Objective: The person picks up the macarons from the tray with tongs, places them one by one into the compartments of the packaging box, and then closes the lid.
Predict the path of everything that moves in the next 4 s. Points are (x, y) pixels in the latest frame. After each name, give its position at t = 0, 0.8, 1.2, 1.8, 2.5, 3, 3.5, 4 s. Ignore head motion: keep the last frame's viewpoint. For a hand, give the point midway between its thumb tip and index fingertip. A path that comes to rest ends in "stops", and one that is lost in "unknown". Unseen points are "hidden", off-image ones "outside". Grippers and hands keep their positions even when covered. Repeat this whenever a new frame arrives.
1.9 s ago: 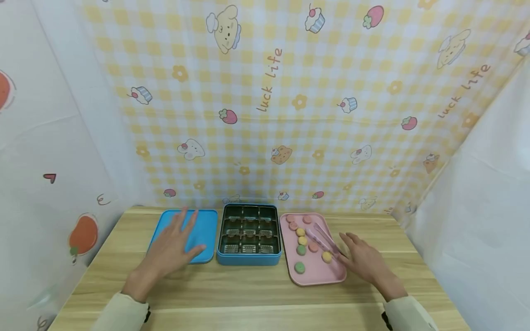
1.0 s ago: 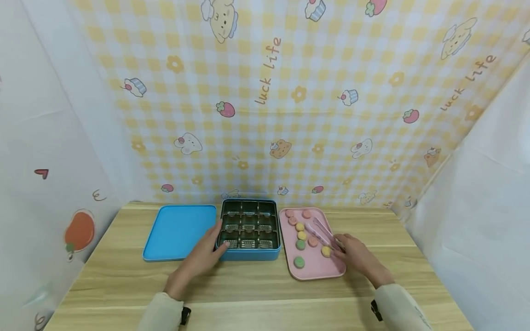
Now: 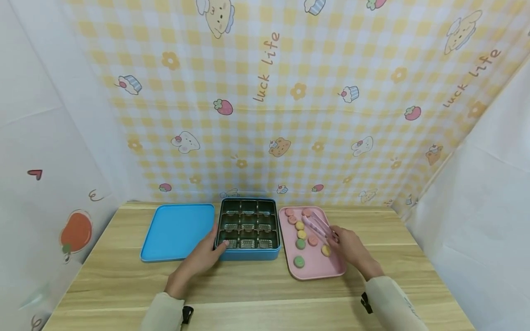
pink tongs: (320, 229) (317, 225) (317, 224) (305, 213) (271, 209) (252, 213) (247, 214) (247, 216)
pink macaron: (306, 212) (307, 214) (307, 213) (294, 200) (259, 199) (240, 203) (235, 205) (232, 212)
right hand: (327, 236) (323, 231) (323, 232) (310, 227) (279, 225) (258, 219) (252, 219) (252, 220)

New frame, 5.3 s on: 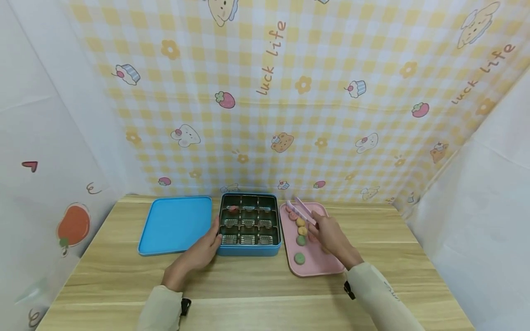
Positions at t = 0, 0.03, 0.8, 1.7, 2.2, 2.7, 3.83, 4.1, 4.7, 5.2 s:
pink tongs: (302, 213) (302, 213) (299, 217) (299, 210) (294, 205) (280, 206) (263, 211) (263, 211) (272, 208) (289, 207)
pink macaron: (289, 209) (289, 209) (288, 208) (289, 200) (283, 194) (269, 196) (252, 203) (249, 208) stops
right hand: (307, 220) (307, 221) (305, 230) (303, 220) (297, 220) (287, 221) (268, 218) (268, 218) (277, 221) (294, 222)

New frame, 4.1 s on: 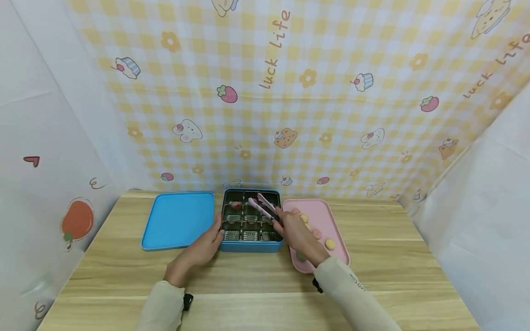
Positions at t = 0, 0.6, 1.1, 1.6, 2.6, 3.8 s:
pink tongs: (266, 208) (275, 205) (292, 203) (307, 215) (307, 219) (291, 205)
pink macaron: (296, 211) (296, 211) (296, 211) (296, 211) (296, 211) (279, 196)
right hand: (271, 215) (280, 218) (297, 220) (312, 229) (312, 234) (299, 221)

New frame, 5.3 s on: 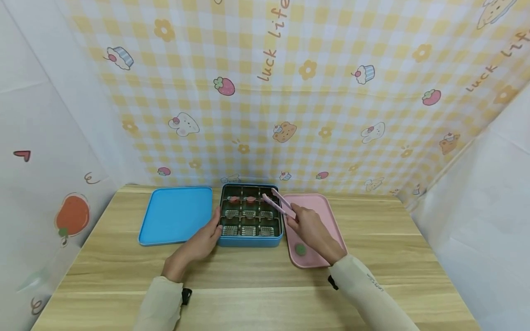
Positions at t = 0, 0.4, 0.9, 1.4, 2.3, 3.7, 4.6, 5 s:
pink tongs: (281, 203) (296, 204) (310, 217) (316, 222) (309, 214) (263, 208) (247, 216) (247, 216)
yellow macaron: (302, 214) (302, 214) (302, 214) (302, 213) (297, 203) (250, 199) (234, 209) (233, 210)
right hand: (287, 216) (301, 219) (316, 232) (323, 230) (315, 231) (271, 222) (254, 224) (254, 225)

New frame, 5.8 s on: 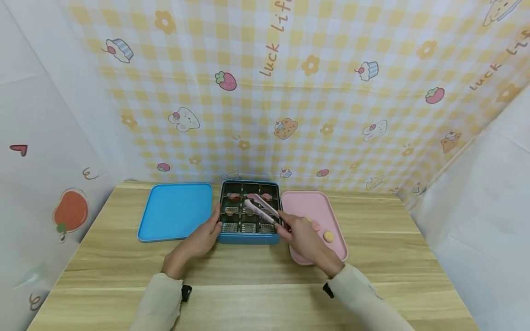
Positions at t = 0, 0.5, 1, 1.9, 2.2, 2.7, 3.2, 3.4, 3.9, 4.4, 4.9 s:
pink tongs: (264, 210) (308, 213) (320, 227) (309, 214) (293, 209) (269, 212) (265, 212) (265, 213) (264, 213) (282, 211) (303, 217)
yellow macaron: (307, 219) (307, 219) (307, 219) (295, 203) (279, 198) (255, 204) (251, 205) (251, 206) (251, 211) stops
right hand: (271, 224) (315, 223) (327, 236) (317, 224) (301, 219) (277, 224) (273, 224) (272, 222) (273, 221) (291, 222) (315, 229)

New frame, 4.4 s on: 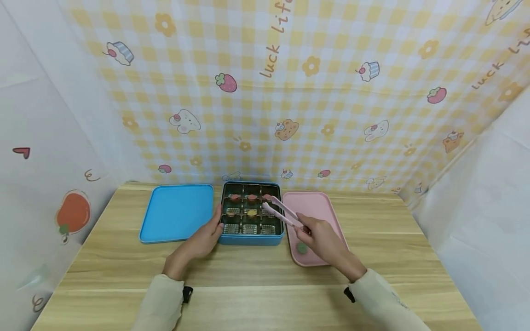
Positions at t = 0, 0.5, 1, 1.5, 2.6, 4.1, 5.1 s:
pink tongs: (283, 212) (305, 218) (324, 230) (342, 238) (344, 245) (303, 216) (290, 214)
yellow macaron: (330, 237) (330, 237) (330, 237) (330, 237) (328, 234) (287, 206) (275, 205)
right hand: (292, 224) (317, 230) (333, 240) (353, 249) (357, 257) (314, 229) (299, 225)

